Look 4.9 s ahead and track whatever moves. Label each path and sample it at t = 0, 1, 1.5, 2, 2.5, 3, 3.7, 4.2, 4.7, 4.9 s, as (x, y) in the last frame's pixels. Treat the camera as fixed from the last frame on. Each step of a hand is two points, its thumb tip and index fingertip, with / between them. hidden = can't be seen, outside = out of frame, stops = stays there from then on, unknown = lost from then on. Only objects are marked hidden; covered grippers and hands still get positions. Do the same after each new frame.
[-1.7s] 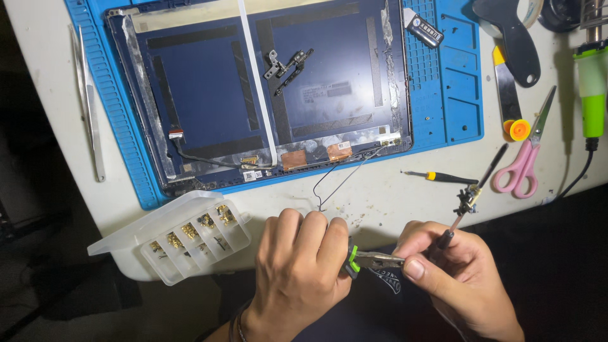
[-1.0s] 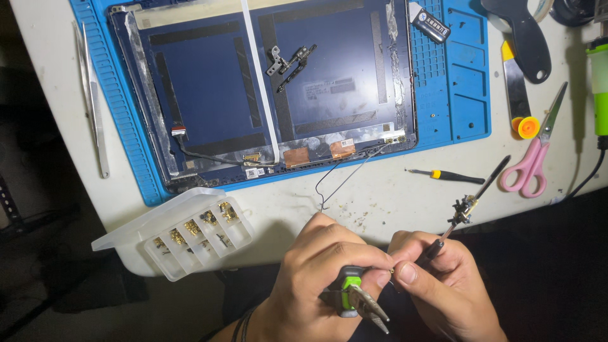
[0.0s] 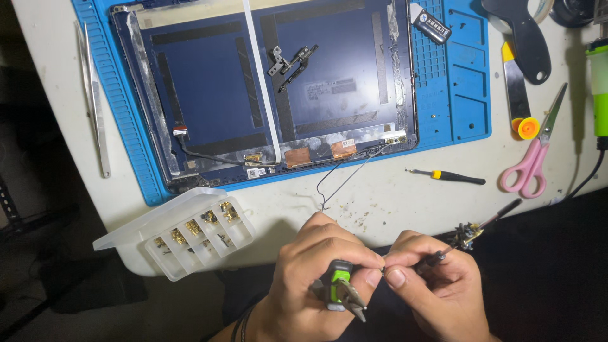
green-handled needle-nose pliers: (341, 287) (348, 301) (350, 310) (349, 314) (326, 274) (346, 275) (364, 285) (361, 288) (361, 295) (363, 296)
black screwdriver with magnet and screws on its shaft: (447, 251) (451, 259) (453, 261) (457, 266) (425, 246) (440, 238) (456, 263) (462, 281) (463, 277) (464, 276)
tiny screw with brass insert: (384, 270) (387, 278) (389, 283) (389, 288) (391, 267) (396, 262) (394, 272) (398, 284) (406, 299) (408, 299)
left hand: (375, 268)/(377, 267) (376, 276)/(373, 283) (376, 283)/(375, 287) (385, 286)/(378, 285) (341, 301)/(347, 266) (354, 297)/(368, 262) (369, 299)/(367, 286) (358, 293)/(358, 275) (356, 280)/(353, 270) (355, 282)/(357, 271)
right hand: (390, 271)/(391, 270) (389, 280)/(390, 270) (389, 282)/(391, 274) (390, 286)/(392, 280) (393, 271)/(390, 261) (394, 265)/(396, 256) (391, 272)/(396, 264) (396, 279)/(398, 275) (401, 292)/(407, 290) (400, 292)/(409, 290)

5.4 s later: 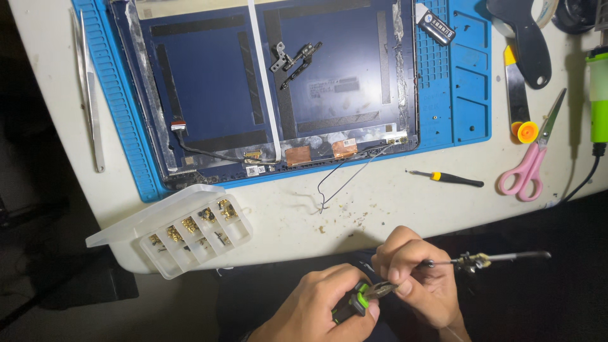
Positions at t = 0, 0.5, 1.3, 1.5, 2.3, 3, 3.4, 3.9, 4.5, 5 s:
green-handled needle-nose pliers: (363, 297) (370, 300) (365, 296) (365, 295) (336, 270) (332, 260) (333, 258) (323, 253) (341, 270) (332, 249)
black screwdriver with magnet and screws on its shaft: (445, 263) (441, 251) (444, 251) (448, 252) (442, 261) (420, 274) (429, 274) (440, 271) (463, 271) (455, 264)
tiny screw with brass insert: (395, 286) (399, 283) (399, 285) (400, 284) (353, 244) (353, 242) (365, 252) (348, 241) (380, 272) (357, 234)
left hand: (370, 304)/(358, 306) (382, 313)/(363, 324) (368, 302)/(361, 299) (367, 300)/(358, 296) (351, 286)/(336, 264) (351, 259)/(327, 277) (328, 262)/(320, 255) (324, 259)/(318, 256) (340, 261)/(329, 263) (337, 254)/(327, 253)
right hand: (399, 283)/(394, 281) (401, 283)/(393, 279) (398, 280)/(393, 279) (397, 279)/(394, 278) (434, 276)/(417, 241) (442, 280)/(427, 253) (450, 281)/(434, 285) (461, 274)/(468, 257) (484, 273)/(458, 270) (484, 267)/(493, 252)

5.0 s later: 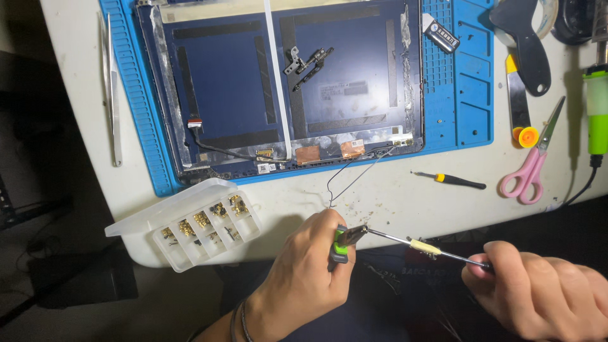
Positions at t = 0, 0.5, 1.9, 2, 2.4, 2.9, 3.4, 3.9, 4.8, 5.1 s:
green-handled needle-nose pliers: (342, 243) (354, 254) (359, 256) (363, 259) (368, 259) (368, 276) (376, 278) (374, 278) (370, 279) (366, 284)
black screwdriver with magnet and screws on its shaft: (461, 259) (486, 264) (474, 226) (450, 230) (445, 230) (435, 231) (435, 239) (415, 237) (423, 240) (428, 246)
tiny screw with brass insert: (367, 229) (377, 230) (407, 260) (412, 264) (413, 260) (405, 264) (405, 267) hidden hidden (399, 281)
left hand: (347, 248)/(337, 247) (369, 254)/(356, 261) (346, 231)/(336, 249) (352, 228)/(337, 254) (358, 223)/(340, 252) (393, 265)/(395, 250) (400, 262)/(401, 262) (401, 274)/(405, 272) (397, 278)/(402, 271) (397, 272)/(399, 267)
right hand: (489, 262)/(498, 248) (502, 255)/(536, 234) (449, 247)/(437, 229) (425, 261)/(405, 244) (416, 262)/(409, 266) (413, 262)/(405, 271) (408, 264)/(401, 279) (406, 278)/(403, 285) (403, 279)/(398, 287) (402, 276)/(395, 280)

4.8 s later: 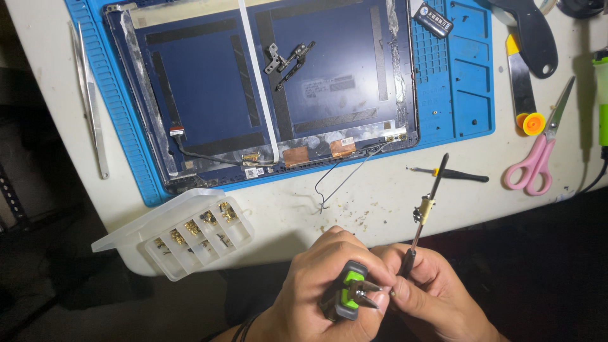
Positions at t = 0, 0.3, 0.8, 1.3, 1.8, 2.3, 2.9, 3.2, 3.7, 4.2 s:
green-handled needle-nose pliers: (353, 290) (348, 296) (340, 294) (302, 260) (337, 257) (337, 258) (334, 248) (337, 250) (339, 254) (347, 260)
black screwdriver with magnet and screws on its shaft: (415, 242) (420, 248) (405, 244) (424, 210) (421, 192) stops
tiny screw with brass insert: hidden (386, 290) (360, 274) (336, 260) (367, 258) hidden hidden hidden (363, 251) hidden
left hand: (382, 288)/(387, 282) (381, 283)/(383, 278) (365, 286)/(368, 279) (335, 257)/(337, 258) (365, 259)/(365, 256) (366, 261)/(368, 259) (358, 258)/(358, 253) (359, 257)/(357, 254) (352, 257)/(352, 252) (344, 265)/(351, 252)
right hand: (392, 286)/(389, 293) (390, 283)/(385, 286) (384, 266)/(377, 259) (439, 209)/(437, 201) (430, 208)/(430, 201) (368, 255)/(369, 252) (363, 251)/(365, 250) (364, 251)/(369, 251) (361, 251)/(365, 248) (367, 262)/(365, 259)

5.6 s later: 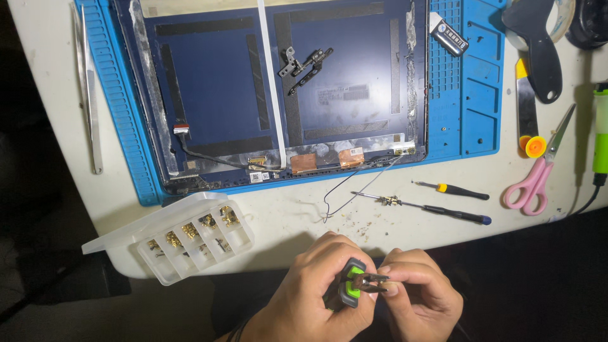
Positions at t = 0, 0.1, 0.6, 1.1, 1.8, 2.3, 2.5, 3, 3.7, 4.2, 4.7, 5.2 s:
green-handled needle-nose pliers: (355, 282) (355, 282) (347, 279) (348, 294) (342, 290) (343, 294) (344, 294) (346, 290) (362, 294) (358, 293) (355, 293) (333, 274)
tiny screw with brass insert: hidden hidden (382, 289) (379, 300) (378, 290) (377, 293) (376, 294) (387, 293) (402, 291) (401, 292) (394, 292) (353, 258)
left hand: (374, 282)/(370, 279) (372, 284)/(369, 279) (374, 289)/(369, 273) (373, 289)/(378, 286) (375, 292)/(371, 287) (365, 291)/(371, 290) (369, 292)/(369, 290) (362, 292)/(365, 288) (361, 307)/(366, 294) (353, 306)/(354, 292) (352, 303)/(348, 292) (344, 281)/(353, 295)
right hand: (386, 282)/(383, 275) (386, 282)/(383, 275) (388, 288)/(380, 287) (386, 290)/(378, 296) (377, 294)/(384, 287) (380, 290)/(384, 286) (378, 290)/(383, 286) (368, 292)/(378, 290) (401, 293)/(409, 289) (397, 295)/(406, 291) (396, 295)/(398, 288) (439, 212)/(445, 202)

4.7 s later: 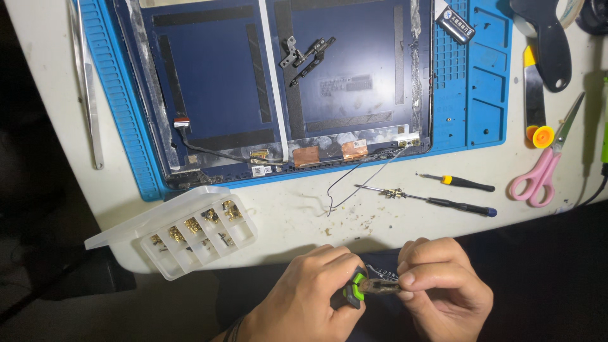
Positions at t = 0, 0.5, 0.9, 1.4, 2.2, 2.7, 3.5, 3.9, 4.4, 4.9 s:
green-handled needle-nose pliers: (359, 287) (337, 268) (335, 259) (338, 261) (340, 265) (338, 263) (339, 270) (341, 278) (346, 276) (341, 267)
black screwdriver with magnet and screws on its shaft: (426, 199) (427, 200) (466, 245) (441, 275) (452, 286) (457, 281) (451, 283) (470, 299) (482, 286) (420, 219)
tiny screw with brass insert: (399, 286) (357, 252) (353, 241) (359, 244) (373, 261) (370, 258) (369, 266) (367, 270) (383, 279) hidden
left hand: (356, 297)/(352, 286) (348, 275)/(357, 289) (347, 266)/(355, 279) (347, 263)/(354, 272) (337, 267)/(336, 262) (333, 266)/(331, 262) (332, 275)/(331, 270) (339, 283)/(339, 278) (340, 274)/(342, 270) (317, 263)/(325, 259)
right hand: (401, 289)/(403, 282) (443, 205)/(450, 195) (477, 252)/(477, 250) (459, 274)/(463, 272) (462, 284)/(466, 279) (481, 281)/(472, 270) (469, 279)/(461, 281) (490, 290)/(503, 279) (482, 278)/(488, 252) (430, 218)/(425, 205)

